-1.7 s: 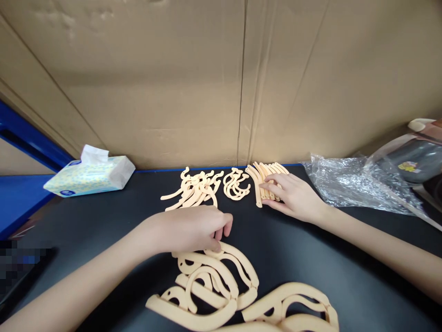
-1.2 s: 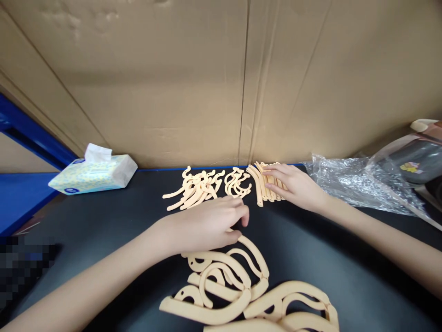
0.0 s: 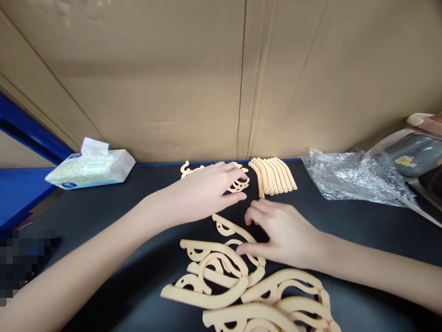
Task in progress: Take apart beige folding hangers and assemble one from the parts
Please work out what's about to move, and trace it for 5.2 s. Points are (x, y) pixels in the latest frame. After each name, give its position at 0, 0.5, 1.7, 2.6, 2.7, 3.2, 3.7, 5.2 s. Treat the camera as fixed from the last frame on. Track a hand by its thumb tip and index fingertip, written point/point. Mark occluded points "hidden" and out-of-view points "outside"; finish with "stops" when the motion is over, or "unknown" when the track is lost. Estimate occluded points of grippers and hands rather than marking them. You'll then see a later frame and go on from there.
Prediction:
beige folding hanger: (249, 247) (232, 244) (274, 180) (278, 183) (323, 175) (256, 171) (230, 160) (246, 172)
beige folding hanger: (209, 277) (213, 280) (243, 251) stops
small beige hanger clip: hidden hidden (232, 157) (242, 164) (224, 157) (202, 169) hidden hidden
beige hanger arm: hidden hidden (255, 150) (258, 163) (278, 153) (278, 143) (254, 151) (273, 168)
beige hanger hook: hidden hidden (253, 182) (289, 160) (293, 158) (290, 156) (237, 168) hidden
left hand: (245, 195)/(248, 179) (224, 217)/(220, 213) (236, 157)/(237, 162) (236, 166)/(231, 180) (223, 156)/(220, 171) (216, 154)/(217, 164) (230, 175)/(225, 167) (249, 192)/(235, 200)
right hand: (240, 245)/(252, 227) (226, 259)/(232, 236) (268, 155)/(269, 154) (263, 168)/(266, 176) (271, 154)/(273, 160) (288, 140)/(297, 135) (270, 159)/(261, 150) (261, 162)/(264, 175)

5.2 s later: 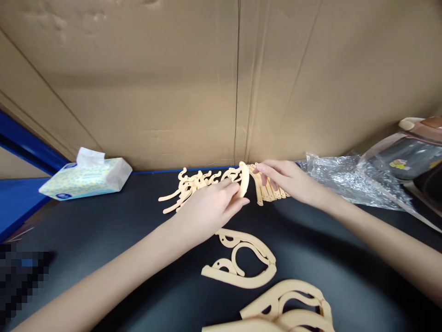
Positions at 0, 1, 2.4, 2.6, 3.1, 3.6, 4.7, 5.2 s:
beige folding hanger: (244, 179) (253, 173) (249, 164) (254, 162) (299, 147) (288, 177) hidden hidden
small beige hanger clip: hidden hidden (233, 182) (243, 170) (209, 180) hidden hidden hidden
left hand: (247, 200)/(234, 208) (247, 174)/(243, 191) (243, 164)/(242, 178) (249, 164)/(245, 180) (217, 176)/(209, 186) (239, 193)/(232, 187) (263, 199)/(260, 186) (262, 201)/(258, 187)
right hand: (258, 169)/(262, 182) (273, 174)/(256, 165) (265, 175)/(257, 167) (273, 172)/(261, 169) (295, 141)/(285, 142) (290, 177)/(277, 176) (284, 180)/(280, 172) (282, 183)/(277, 173)

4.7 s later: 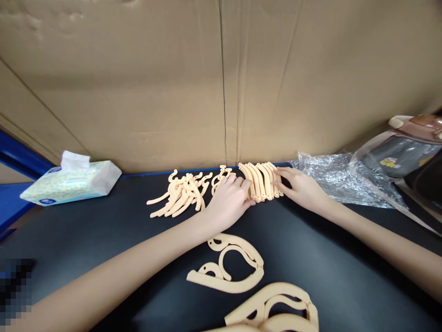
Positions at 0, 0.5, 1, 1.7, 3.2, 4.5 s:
beige folding hanger: (229, 265) (229, 265) (229, 265) (229, 265) (229, 265) (255, 223)
left hand: (253, 201)/(250, 187) (252, 203)/(248, 189) (254, 204)/(250, 191) (254, 202)/(251, 187) (246, 207)/(243, 190) (220, 181)/(222, 197)
right hand: (275, 181)/(272, 173) (273, 184)/(269, 174) (266, 178)/(266, 170) (283, 167)/(282, 164) (252, 204)/(252, 197) (245, 192)/(241, 188)

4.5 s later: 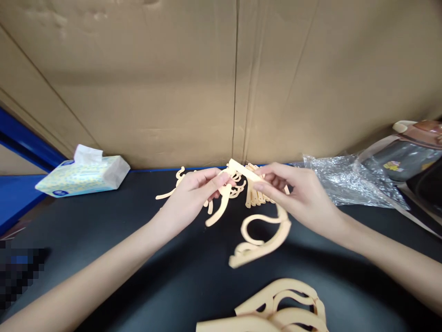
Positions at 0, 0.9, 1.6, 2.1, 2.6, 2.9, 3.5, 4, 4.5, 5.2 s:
beige folding hanger: (266, 217) (268, 191) (223, 184) (250, 198) (249, 185) stops
small beige hanger clip: (220, 205) (170, 201) (164, 197) stops
beige hanger arm: (252, 176) (281, 157) (248, 171) (272, 174) (284, 181) (282, 182) (283, 179) (285, 187) (287, 183) (283, 180)
beige hanger hook: (252, 226) (323, 212) (229, 196) hidden hidden hidden hidden hidden hidden hidden
left hand: (234, 176)/(234, 192) (207, 164)/(201, 172) (232, 200)/(242, 193) (252, 208)/(251, 205) (259, 195)/(259, 187) (259, 195)/(261, 184) (259, 195)/(259, 187) (257, 194)/(255, 188) stops
right hand: (257, 187)/(252, 184) (282, 155)/(286, 145) (268, 180)/(255, 173) (273, 173)/(270, 168) (279, 173)/(281, 170) (276, 180)/(275, 169) (269, 172)/(276, 166) (274, 180)/(281, 177) (274, 176)/(279, 171) (275, 170)/(279, 167)

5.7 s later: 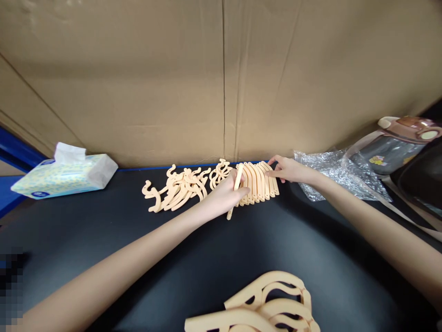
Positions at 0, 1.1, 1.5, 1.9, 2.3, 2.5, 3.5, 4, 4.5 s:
beige folding hanger: (238, 180) (266, 156) (263, 149) (260, 154) (306, 187) (286, 190) (275, 191) (274, 163) hidden
beige folding hanger: (231, 321) (231, 321) (231, 321) (231, 321) (231, 321) (231, 321) (231, 321) (231, 321) (236, 311)
beige hanger hook: hidden (245, 154) (241, 183) (255, 190) (223, 177) hidden hidden hidden hidden
small beige hanger clip: hidden hidden hidden hidden (329, 213) (293, 219) (249, 198) (165, 181) (153, 198)
left hand: (247, 190)/(245, 184) (244, 148)/(243, 163) (244, 152)/(234, 172) (256, 165)/(241, 187) (224, 167)/(211, 181) (225, 161)/(222, 179) (244, 196)/(236, 212) (183, 169)/(177, 164) (205, 313)/(218, 300)
right hand: (265, 174)/(269, 167) (262, 157)/(259, 166) (273, 149)/(264, 140) (272, 160)/(265, 156) (280, 143)/(275, 143) (282, 144)/(285, 131) (259, 166)/(256, 180) (279, 167)/(276, 166) (269, 190)/(258, 188)

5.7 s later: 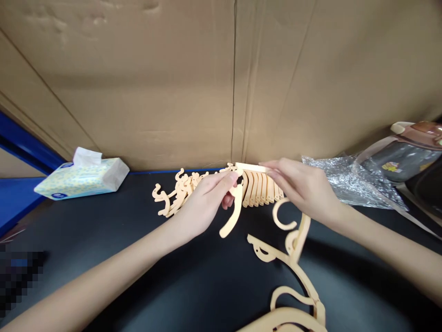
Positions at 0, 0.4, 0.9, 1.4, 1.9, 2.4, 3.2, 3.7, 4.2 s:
beige folding hanger: (287, 203) (287, 221) (286, 194) (226, 175) (222, 184) (225, 181) (262, 207) (270, 179) (321, 177)
small beige hanger clip: (233, 210) (244, 213) (199, 167) hidden hidden hidden hidden hidden hidden
beige hanger arm: (262, 171) (261, 188) (277, 162) (250, 158) (243, 170) (279, 177) hidden hidden (281, 181)
beige hanger hook: (280, 214) (324, 252) (333, 204) (236, 186) (231, 185) (227, 186) (217, 190) (238, 201) (213, 166)
left hand: (238, 173)/(238, 192) (242, 183)/(235, 203) (205, 171)/(193, 184) (241, 182)/(246, 177) (230, 207)/(236, 194) (247, 202)/(223, 186) (228, 161)/(224, 170) (243, 178)/(241, 197) (214, 167)/(217, 177)
right hand: (269, 175)/(260, 171) (254, 185)/(257, 193) (276, 147)/(271, 143) (263, 167)/(270, 158) (258, 175)/(253, 179) (276, 174)/(274, 166) (246, 190)/(252, 192) (266, 180)/(261, 181) (285, 144)/(281, 146)

